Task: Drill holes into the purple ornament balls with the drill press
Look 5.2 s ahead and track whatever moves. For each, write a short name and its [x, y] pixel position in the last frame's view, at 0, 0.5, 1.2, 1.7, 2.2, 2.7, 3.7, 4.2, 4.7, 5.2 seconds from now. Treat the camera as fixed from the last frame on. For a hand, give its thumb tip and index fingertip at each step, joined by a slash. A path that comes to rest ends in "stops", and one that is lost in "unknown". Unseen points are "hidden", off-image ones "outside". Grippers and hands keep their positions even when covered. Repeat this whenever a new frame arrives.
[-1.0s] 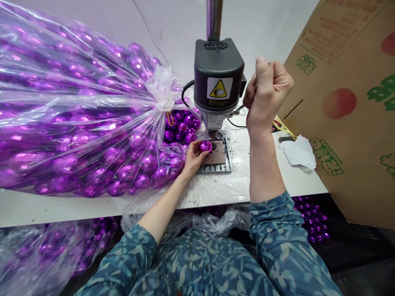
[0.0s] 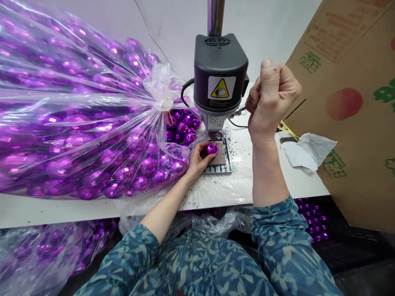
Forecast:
drill press feed lever: [241, 109] [239, 114] [239, 121] [238, 113] stops
purple ornament ball: [212, 149] [212, 149] [212, 150] [213, 189] hidden hidden hidden hidden hidden hidden
left hand: [216, 154]/[209, 144] [216, 154]/[210, 144] [216, 154]/[210, 144] [217, 196]/[216, 183] [206, 222]/[208, 211] [189, 136]/[194, 133] [213, 157]/[203, 150] [208, 150]/[202, 143] [216, 156]/[209, 144] [217, 155]/[209, 143]
right hand: [283, 51]/[267, 93] [265, 100]/[263, 130] [250, 128]/[257, 146] [272, 64]/[271, 97] [272, 63]/[266, 100] [271, 68]/[263, 106] [269, 69]/[263, 105] [276, 70]/[265, 105] [282, 72]/[266, 107] [269, 94]/[263, 126]

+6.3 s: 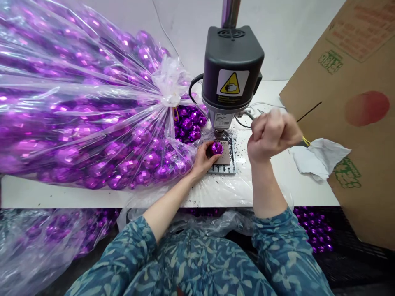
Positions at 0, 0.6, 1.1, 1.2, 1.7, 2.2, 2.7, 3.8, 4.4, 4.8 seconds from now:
purple ornament ball: [217, 149] [208, 221] hidden hidden hidden hidden hidden hidden hidden hidden
purple ornament ball: hidden hidden hidden hidden [221, 171] [207, 146] [210, 147] [201, 148] [210, 145] [215, 148]
left hand: [221, 154]/[213, 142] [209, 231]/[214, 224] [196, 137]/[196, 131] [198, 141]/[197, 131] [221, 170]/[217, 160] [212, 147]/[202, 142] [209, 144]/[206, 139] [203, 148]/[199, 139] [214, 150]/[205, 140] [218, 155]/[211, 141]
right hand: [272, 110]/[268, 138] [298, 59]/[278, 101] [290, 60]/[278, 104] [289, 64]/[277, 104] [293, 65]/[278, 107] [299, 68]/[277, 108] [309, 71]/[278, 109] [302, 73]/[277, 111] [293, 75]/[276, 112] [295, 78]/[278, 113]

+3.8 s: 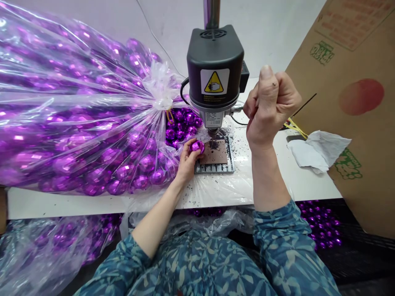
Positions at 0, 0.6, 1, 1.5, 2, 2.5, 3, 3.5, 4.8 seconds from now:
purple ornament ball: [197, 148] [207, 144] [211, 147] [213, 148] [213, 147] [213, 147] [213, 147] [207, 220] hidden
left hand: [199, 148]/[195, 140] [210, 149]/[202, 140] [215, 154]/[208, 141] [217, 154]/[211, 143] [217, 153]/[211, 143] [217, 153]/[211, 143] [218, 152]/[210, 142] [213, 235]/[210, 218] [215, 162]/[213, 154]
right hand: [278, 65]/[264, 105] [271, 68]/[262, 106] [272, 71]/[264, 107] [273, 68]/[263, 107] [265, 93]/[261, 126] [254, 119]/[256, 139] [261, 89]/[261, 124] [272, 58]/[268, 90] [275, 59]/[263, 96]

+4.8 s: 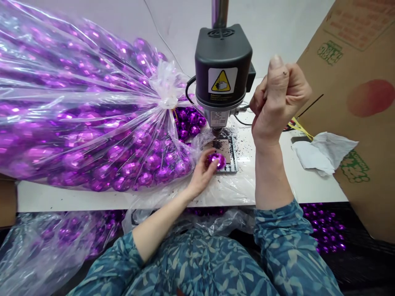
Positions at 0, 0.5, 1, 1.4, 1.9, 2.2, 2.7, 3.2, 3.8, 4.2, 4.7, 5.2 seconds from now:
purple ornament ball: [217, 161] [210, 153] [211, 147] [213, 146] [217, 147] [217, 147] [216, 148] [217, 147] [217, 204] [210, 219] hidden hidden
left hand: [218, 161]/[217, 153] [213, 150]/[205, 144] [214, 149]/[205, 143] [216, 151]/[207, 138] [223, 154]/[214, 142] [223, 154]/[214, 142] [223, 154]/[215, 142] [223, 153]/[214, 142] [222, 208]/[218, 194] [212, 231]/[213, 211] [199, 133]/[201, 127] [197, 124]/[192, 111]
right hand: [286, 57]/[270, 95] [282, 62]/[269, 100] [285, 64]/[272, 102] [293, 65]/[273, 100] [290, 67]/[273, 102] [273, 82]/[268, 121] [266, 110]/[264, 133] [256, 128]/[258, 144] [273, 55]/[275, 86] [277, 53]/[275, 90] [278, 56]/[270, 98] [281, 53]/[271, 97]

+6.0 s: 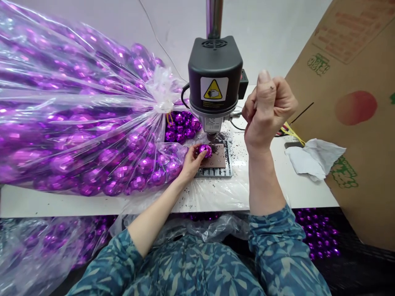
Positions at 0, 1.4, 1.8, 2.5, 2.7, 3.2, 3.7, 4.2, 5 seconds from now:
purple ornament ball: [205, 151] [212, 152] [212, 151] [211, 194] hidden hidden hidden hidden hidden
purple ornament ball: hidden hidden hidden hidden hidden hidden hidden [209, 164] [207, 150]
left hand: [207, 150]/[202, 144] [217, 158]/[210, 145] [217, 157]/[210, 145] [219, 202]/[214, 187] [203, 230]/[208, 221] [193, 132]/[196, 127] unknown
right hand: [270, 69]/[262, 107] [255, 119]/[258, 140] [249, 131]/[251, 148] [271, 68]/[264, 94] [268, 64]/[264, 97] [265, 63]/[263, 102] [267, 67]/[261, 104] [268, 69]/[263, 104] [271, 73]/[262, 108]

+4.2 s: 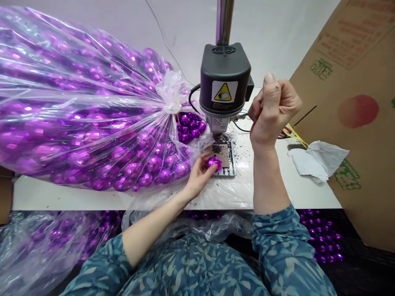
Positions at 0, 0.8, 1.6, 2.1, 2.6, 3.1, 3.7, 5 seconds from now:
purple ornament ball: [214, 164] [212, 151] [216, 152] [216, 152] [216, 152] [215, 152] hidden hidden
left hand: [217, 167]/[211, 158] [215, 154]/[206, 147] [221, 157]/[212, 148] [220, 157]/[211, 149] [220, 157]/[212, 149] [219, 157]/[211, 150] [210, 215]/[213, 208] [213, 167]/[212, 156]
right hand: [273, 77]/[268, 107] [277, 80]/[267, 111] [275, 81]/[266, 115] [264, 113]/[261, 138] [255, 130]/[254, 146] [278, 63]/[268, 106] [275, 63]/[270, 94] [280, 69]/[269, 100]

